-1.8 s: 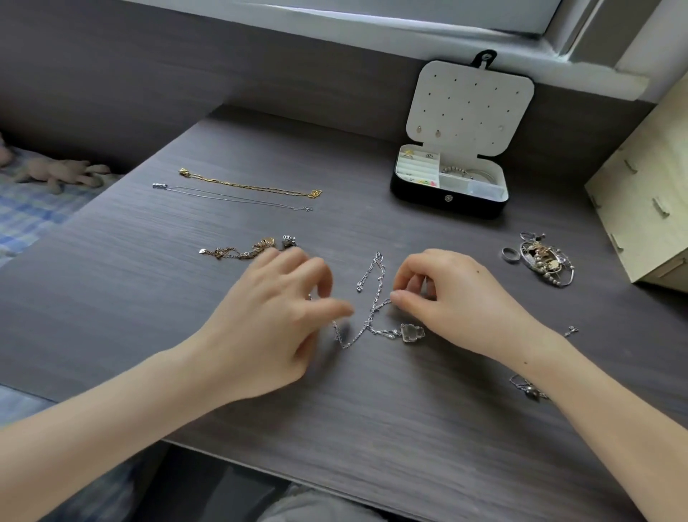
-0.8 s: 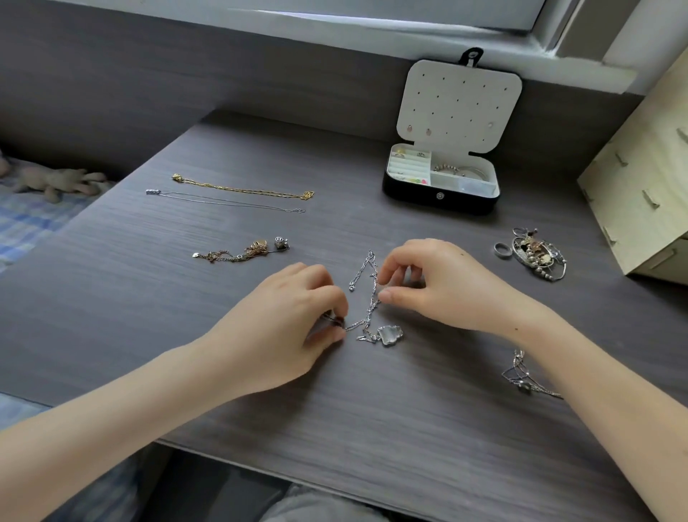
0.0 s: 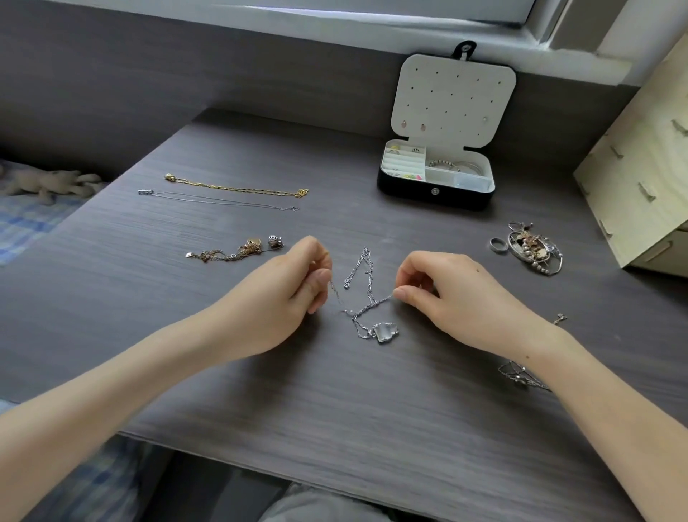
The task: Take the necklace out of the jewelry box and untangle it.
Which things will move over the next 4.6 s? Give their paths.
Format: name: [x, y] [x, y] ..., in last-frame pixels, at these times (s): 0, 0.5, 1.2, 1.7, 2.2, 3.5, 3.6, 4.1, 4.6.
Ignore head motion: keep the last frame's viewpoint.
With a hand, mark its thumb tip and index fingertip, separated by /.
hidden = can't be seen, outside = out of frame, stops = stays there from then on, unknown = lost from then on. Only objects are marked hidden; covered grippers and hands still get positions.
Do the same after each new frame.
silver necklace with flat pale pendant: [369, 307] [362, 315] [369, 321] [373, 312] [370, 311] [285, 258] [276, 245] [257, 99] [226, 178]
thin silver beaded chain: [349, 312] [370, 288] [402, 331] [406, 325] [402, 322] [379, 290] [379, 287] [360, 295] [360, 295]
left hand: [330, 267]/[325, 281] [379, 264]/[376, 271] [428, 284]/[433, 296] [372, 307]/[347, 312] [350, 292]/[345, 295] [262, 222]/[252, 218] [249, 203]/[240, 202] [289, 136]/[278, 138] [197, 172]/[198, 180]
right hand: [390, 288]/[393, 288] [373, 346]/[382, 333] [439, 298]/[434, 309] [387, 292]/[384, 289] [375, 294]/[384, 295] [438, 264]/[445, 262] [444, 263]/[447, 256] [302, 257]/[289, 211] [324, 211]/[316, 231]

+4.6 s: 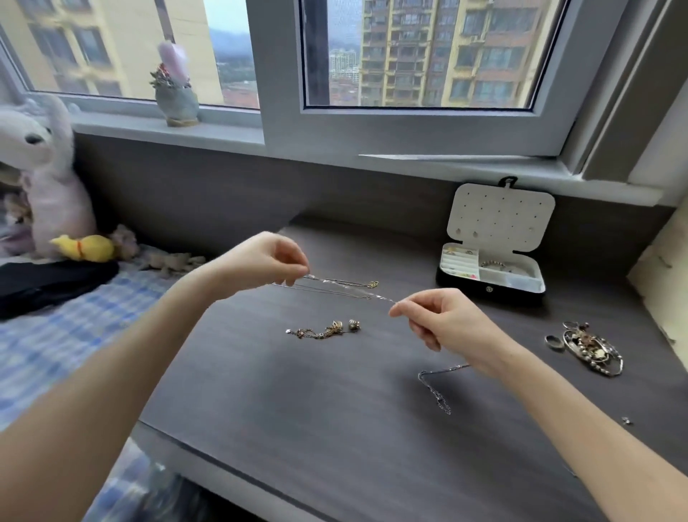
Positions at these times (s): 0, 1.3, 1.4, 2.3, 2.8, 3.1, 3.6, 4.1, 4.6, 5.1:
silver necklace with flat pale pendant: [346, 286] [312, 301] stops
thin silver beaded chain: [430, 373] [446, 368] [446, 368] [337, 292] [318, 312] [307, 310] stops
rose gold necklace with heart pendant: [320, 334] [320, 334] [320, 334] [320, 334] [320, 334] [324, 331] [353, 336] [440, 397] [437, 399] [450, 404]
silver necklace with cage pendant: [353, 325] [353, 325] [353, 325] [353, 325] [353, 325] [351, 324] [357, 337] [444, 415] [461, 434] [464, 427]
left hand: [307, 271]/[307, 277] [425, 335]/[428, 335] [446, 347]/[446, 343] [283, 289]/[282, 304] [268, 297]/[266, 296] [314, 313]/[312, 310] [348, 334]/[347, 329] [433, 393]/[440, 386] [417, 364]/[432, 369] [383, 369]/[429, 393]
right hand: [398, 304]/[391, 319] [497, 364]/[509, 362] [498, 360]/[509, 365] [401, 295]/[390, 294] [371, 302]/[370, 301] [346, 316]/[347, 307] [357, 328]/[361, 326] [430, 418]/[444, 412] [448, 397]/[455, 388] [460, 409]/[467, 405]

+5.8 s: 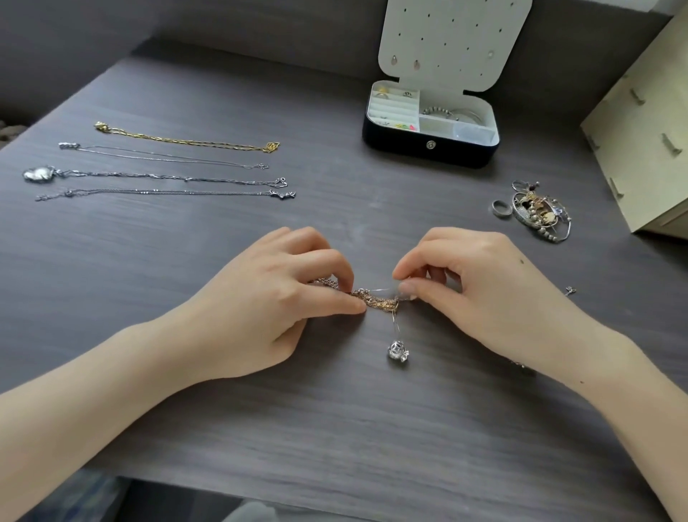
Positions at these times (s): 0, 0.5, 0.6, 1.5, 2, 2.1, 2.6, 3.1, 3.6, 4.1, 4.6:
rose gold necklace with heart pendant: [376, 302] [358, 293] [352, 292] [367, 295] [364, 292] [364, 289] [366, 287] [377, 296] [375, 298] [374, 298] [369, 298]
silver necklace with cage pendant: [394, 325] [398, 325] [397, 324] [393, 289] [391, 286] [391, 286] [386, 297] [396, 304] [396, 297] [398, 294] [423, 336]
left hand: [300, 291]/[357, 305] [302, 277]/[339, 291] [304, 281]/[349, 296] [312, 283]/[340, 308] [317, 272]/[331, 276] [311, 269]/[314, 277] [334, 272]/[335, 273] [364, 284]/[351, 291] [359, 276]/[362, 283] [367, 256]/[363, 265] [432, 305]/[425, 296]
right hand: [400, 283]/[394, 283] [364, 290]/[372, 283] [344, 285]/[359, 275] [380, 222]/[379, 222] [396, 220]/[381, 221] [399, 222]/[383, 221] [389, 246]/[392, 251] [396, 313]/[412, 308] [396, 257]/[389, 248] [393, 237]/[408, 251] [441, 349]/[463, 353]

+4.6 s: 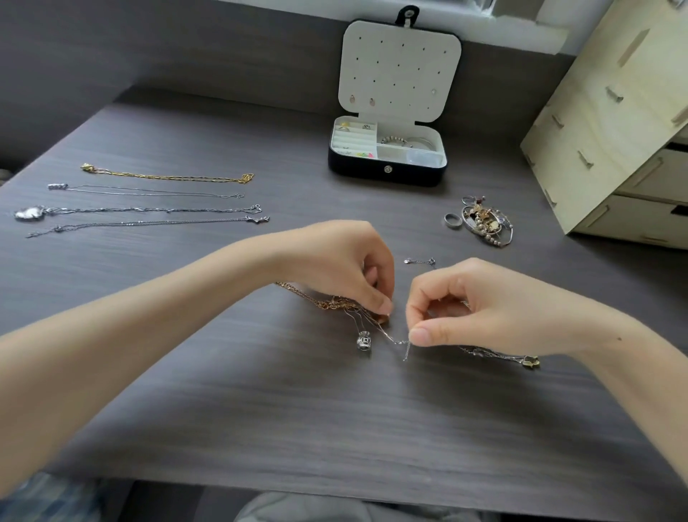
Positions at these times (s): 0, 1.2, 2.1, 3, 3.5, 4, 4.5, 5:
rose gold necklace with heart pendant: [339, 305] [338, 296] [339, 297] [329, 293] [353, 288] [407, 355] [364, 317] [366, 311]
silver necklace with cage pendant: [382, 330] [362, 314] [358, 311] [345, 310] [340, 323] [331, 352] [341, 305] [350, 297]
left hand: [393, 307]/[388, 299] [340, 217]/[329, 218] [312, 285]/[302, 295] [306, 254]/[302, 273] [356, 262]/[352, 285] [388, 317]/[404, 334] [289, 279]/[306, 288] [349, 294]/[352, 275]
right hand: [396, 340]/[415, 341] [385, 307]/[400, 305] [358, 307]/[358, 308] [351, 330]/[346, 323] [374, 302]/[378, 300] [383, 311]/[390, 310] [393, 265]/[397, 268] [400, 237]/[404, 240]

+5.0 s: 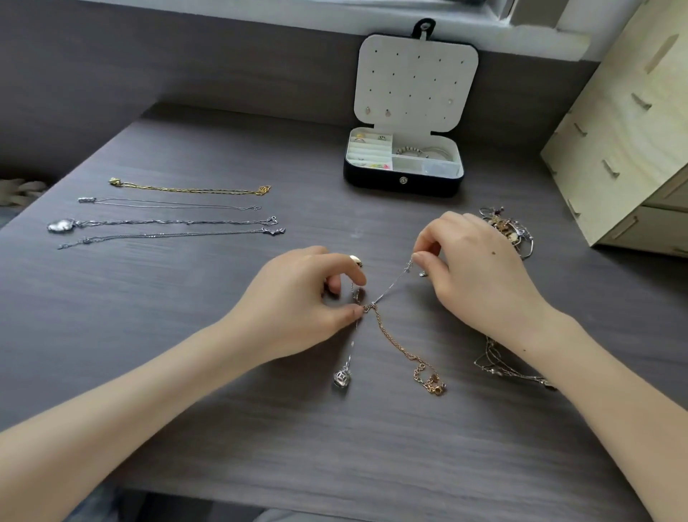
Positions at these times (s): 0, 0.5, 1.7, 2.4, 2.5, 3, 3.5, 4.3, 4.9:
rose gold necklace with heart pendant: [381, 325] [382, 324] [350, 296] [336, 291] [340, 292] [344, 287] [352, 282] [355, 280] [349, 286]
silver necklace with cage pendant: [364, 310] [361, 311] [339, 315] [320, 311] [319, 311] [320, 315] [320, 314] [325, 318] [327, 317]
left hand: [363, 307]/[366, 288] [366, 308]/[358, 272] [343, 328]/[329, 266] [302, 279]/[293, 269] [322, 271]/[323, 272] [335, 289]/[348, 286] [350, 288]/[352, 288] stops
right hand: [415, 250]/[420, 253] [386, 359]/[410, 344] [370, 280]/[375, 270] [372, 277]/[376, 270] [363, 280]/[365, 272] [354, 276]/[355, 282] [360, 270]/[364, 280] [356, 263]/[361, 274] [348, 284]/[350, 281]

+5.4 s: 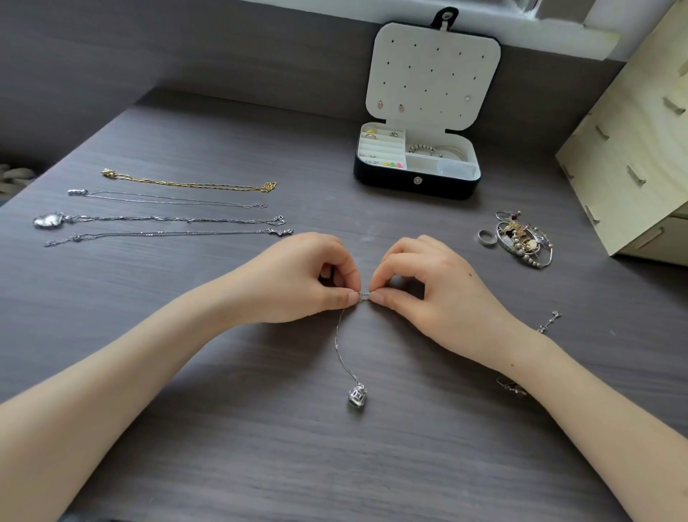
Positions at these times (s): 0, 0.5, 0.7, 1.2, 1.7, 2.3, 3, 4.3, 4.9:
rose gold necklace with heart pendant: [363, 295] [361, 296] [354, 298] [368, 300] [363, 308] [381, 304] [380, 333] [383, 366] [383, 366]
silver necklace with cage pendant: [339, 326] [339, 325] [339, 324] [341, 321] [342, 320] [365, 304] [352, 272] [371, 275] [366, 264]
left hand: [360, 296]/[363, 295] [350, 291]/[366, 287] [325, 277]/[371, 298] [304, 291]/[363, 310] [300, 296]/[355, 316] [373, 330]/[372, 321] [377, 372]/[380, 369] [373, 353]/[383, 354] [369, 270]/[360, 284]
right hand: [368, 291]/[371, 293] [371, 288]/[372, 292] [370, 284]/[373, 288] [375, 274]/[376, 285] [368, 272]/[373, 281] [385, 247]/[382, 252] [350, 241]/[355, 246] [376, 223]/[371, 215] [377, 289]/[349, 284]

